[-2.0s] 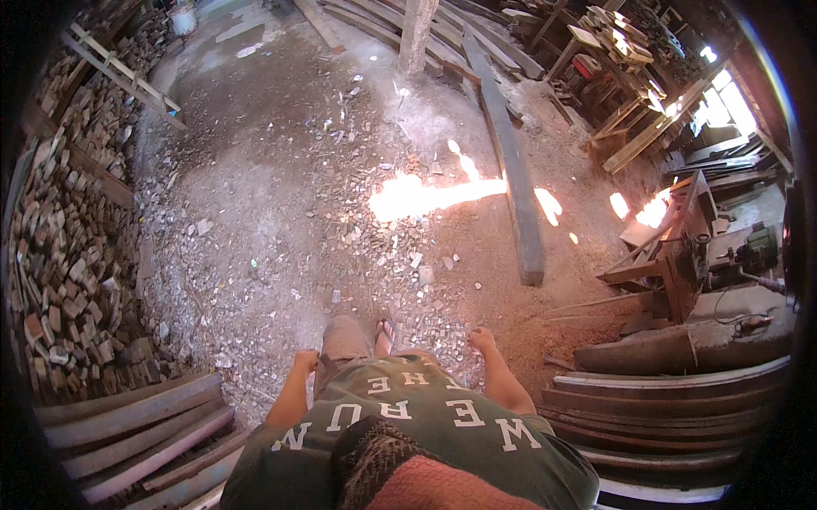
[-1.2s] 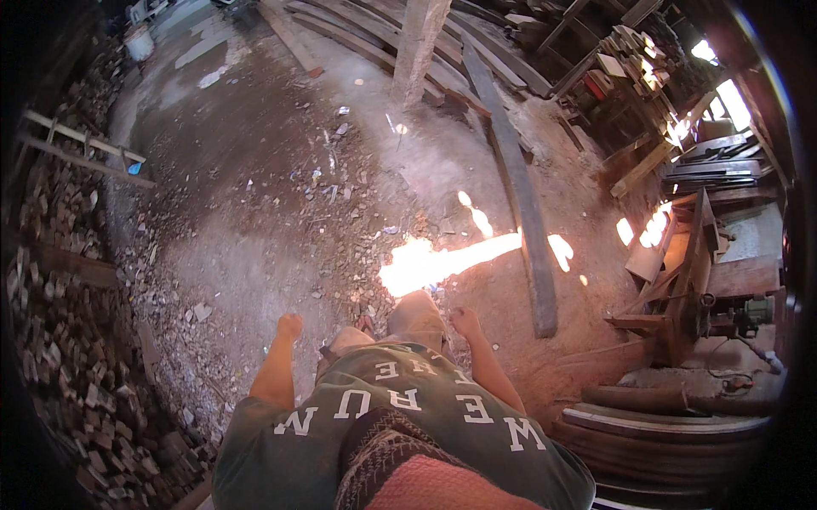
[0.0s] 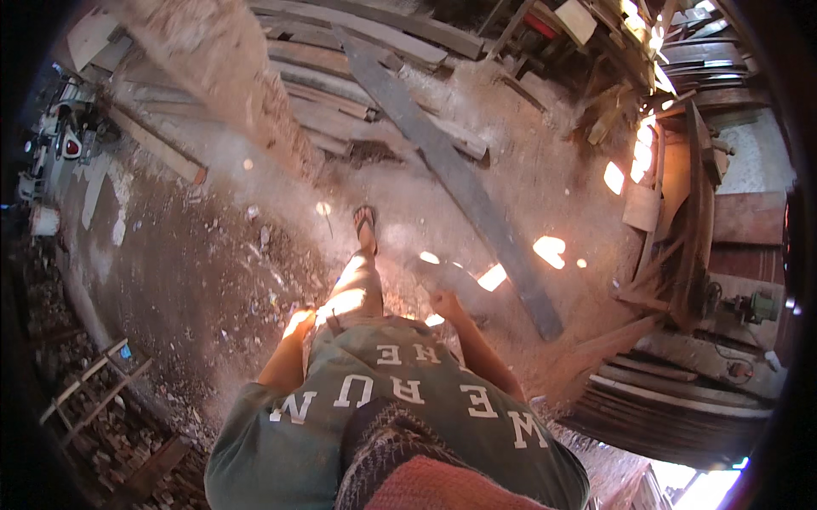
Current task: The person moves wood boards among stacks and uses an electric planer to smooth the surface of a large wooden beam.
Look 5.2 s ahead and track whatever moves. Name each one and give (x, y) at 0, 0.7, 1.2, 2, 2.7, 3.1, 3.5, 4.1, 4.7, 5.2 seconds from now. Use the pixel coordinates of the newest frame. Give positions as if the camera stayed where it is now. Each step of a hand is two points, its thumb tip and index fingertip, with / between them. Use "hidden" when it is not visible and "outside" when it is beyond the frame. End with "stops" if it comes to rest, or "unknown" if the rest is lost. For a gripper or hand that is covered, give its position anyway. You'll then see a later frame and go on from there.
left hand: (316, 308)/(316, 310) (298, 205)/(301, 207) (339, 175)/(331, 177) (364, 223)/(354, 226) (362, 214)/(351, 218) (360, 223)/(352, 226) (362, 202)/(352, 204) (358, 169)/(351, 169) (356, 155)/(351, 168) (385, 148)/(378, 157)
right hand: (432, 301)/(434, 301) (448, 213)/(448, 213) (500, 208)/(497, 211) (497, 182)/(495, 188) (504, 159)/(505, 162) (505, 175)/(505, 180) (516, 174)/(517, 182) (510, 225)/(513, 228) (512, 222)/(504, 238) (503, 266)/(502, 266)

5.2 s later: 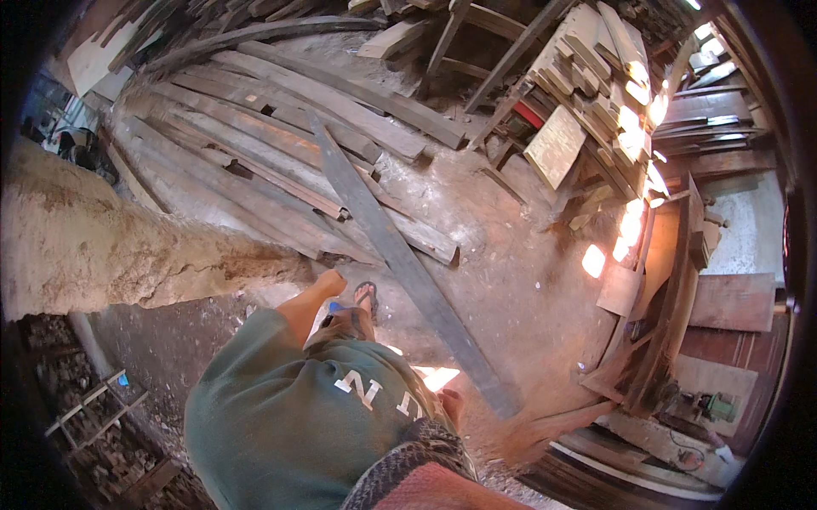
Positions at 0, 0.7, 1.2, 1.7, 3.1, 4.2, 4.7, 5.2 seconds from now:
left hand: (345, 281)/(339, 286) (414, 330)/(408, 328) (435, 372)/(430, 366) (470, 452)/(469, 447) outside outside outside outside
right hand: (440, 391)/(441, 389) (416, 442)/(418, 438) (410, 474)/(409, 471) (357, 490)/(352, 488) outside outside outside outside

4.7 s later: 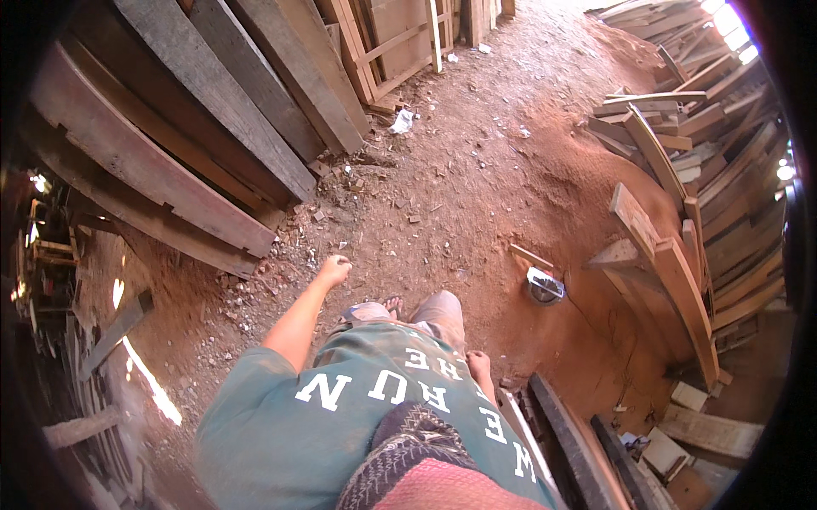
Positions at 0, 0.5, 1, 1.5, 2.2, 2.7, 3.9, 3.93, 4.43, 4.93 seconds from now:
thick dark grey plank: (262, 84) (262, 84) (262, 84) (262, 84) (246, 54) (243, 38) (355, 106) (355, 105) (360, 57) (288, 44)
left hand: (349, 265)/(348, 263) (308, 160)/(305, 159) (291, 149)/(287, 151) (307, 233)/(309, 237) (319, 241)/(324, 243) (291, 199)/(295, 203) (281, 97)/(294, 101) (280, 96)/(294, 100) (276, 100)/(289, 95) (280, 130)/(290, 132)
right hand: (467, 351)/(464, 352) (498, 263)/(496, 264) (489, 144)/(488, 147) (263, 2)/outside outside outside outside outside outside outside

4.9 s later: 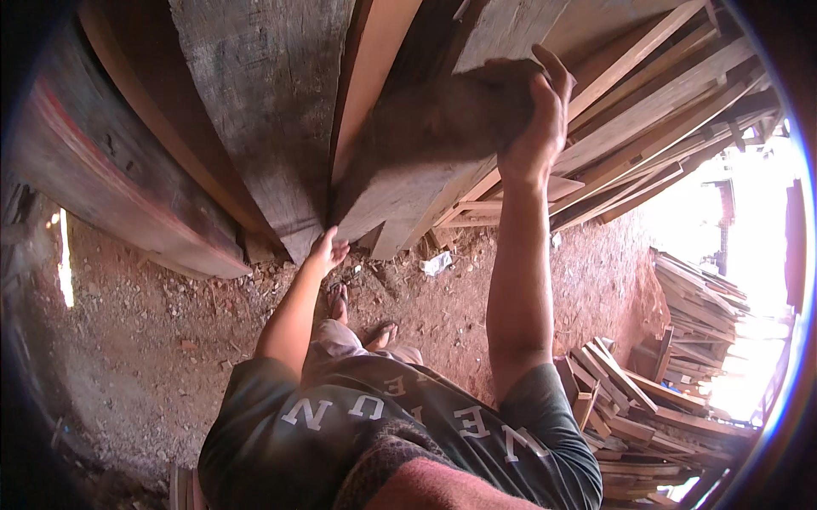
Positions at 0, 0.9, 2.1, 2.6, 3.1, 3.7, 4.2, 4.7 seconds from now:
thick dark grey plank: (428, 140) (342, 121) (342, 121) (342, 121) hidden hidden hidden hidden
left hand: (330, 230)/(338, 237) (353, 282)/(348, 274) (373, 394)/(365, 386) (400, 418)/(395, 412) (437, 450)/(434, 446) (434, 497)/(432, 493) (449, 497)/(447, 496) outside
right hand: (541, 76)/(540, 49) (418, 332)/(424, 319) (308, 462)/(308, 459) (336, 479)/(331, 476) (374, 490)/(369, 487) outside outside outside

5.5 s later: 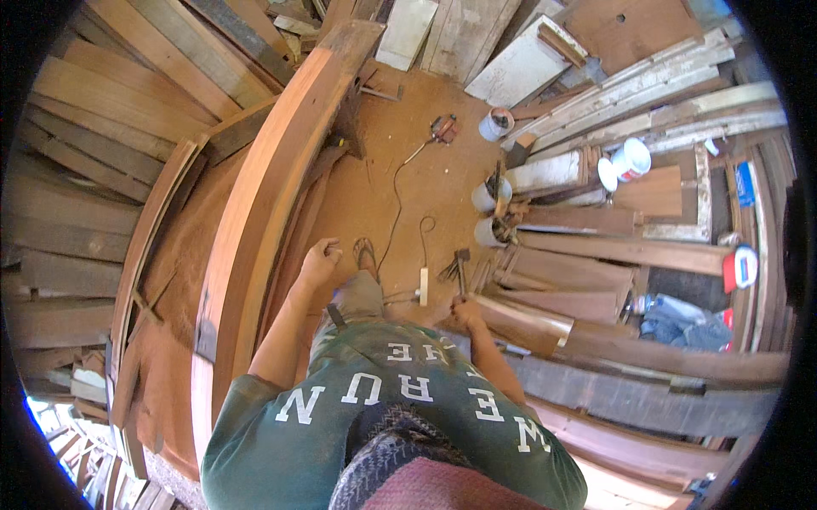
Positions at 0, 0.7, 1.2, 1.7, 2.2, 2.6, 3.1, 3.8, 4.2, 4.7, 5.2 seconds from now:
red electric planer: (443, 129) (443, 129) (443, 129) (438, 135) (404, 88) (395, 105) (420, 136) (433, 142) (414, 131) (383, 45) (361, 41)
metal try square: (382, 92) (382, 92) (382, 92) (382, 92) (382, 92) hidden hidden hidden (383, 92) (386, 70) (358, 59)
left hand: (338, 254)/(335, 243) (380, 55)/(371, 51) (366, 41)/(349, 38) (368, 45)/(351, 39) (412, 86)/(413, 94) (396, 128)/(398, 136) (424, 152)/(426, 149) (436, 151)/(437, 153) (422, 128)/(414, 142) (385, 43)/(378, 65) (348, 57)/(351, 56)
right hand: (453, 302)/(453, 306) (457, 176)/(457, 181) (446, 142)/(445, 150) (442, 136)/(439, 141) (416, 110)/(411, 105) (399, 88)/(390, 91) (358, 109)/(355, 109) (355, 98)/(355, 98) (380, 91)/(379, 92) (379, 45)/(371, 51) (357, 36)/(353, 39)

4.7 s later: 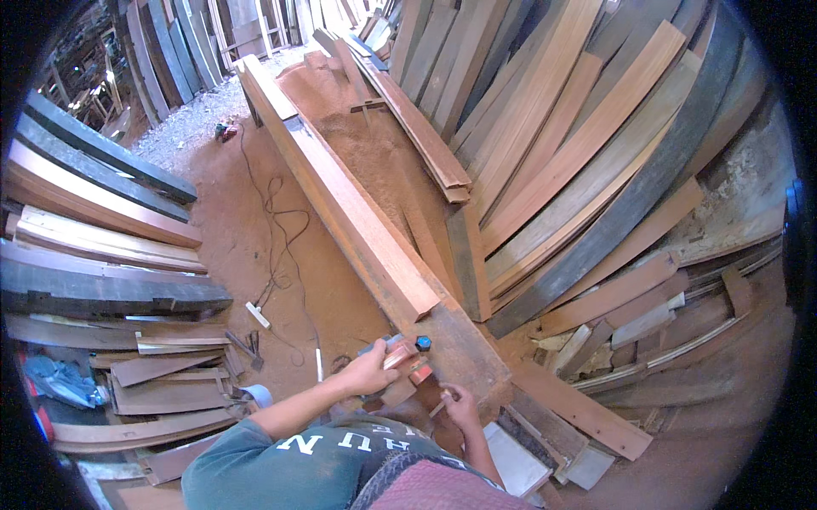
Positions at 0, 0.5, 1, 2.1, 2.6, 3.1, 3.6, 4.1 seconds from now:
red electric planer: (398, 370) (443, 367) (429, 360) (424, 359) (420, 361) (418, 371) (423, 359) (448, 340)
metal try square: (440, 405) (474, 388) (453, 365) (447, 339) (431, 349) (440, 344) (482, 370) hidden
left hand: (399, 372)/(383, 354) (429, 343)/(430, 348) (401, 363)/(408, 358) (399, 362)/(408, 362) (399, 361)/(408, 362) (393, 376)/(403, 373) (410, 344)/(410, 344) (464, 364)/(455, 321)
right hand: (444, 394)/(442, 384) (475, 382)/(477, 377) (441, 360)/(440, 356) (445, 335)/(446, 332) (430, 348)/(429, 343) (434, 340)/(438, 340) (478, 373)/(482, 368) (481, 358)/(478, 351)

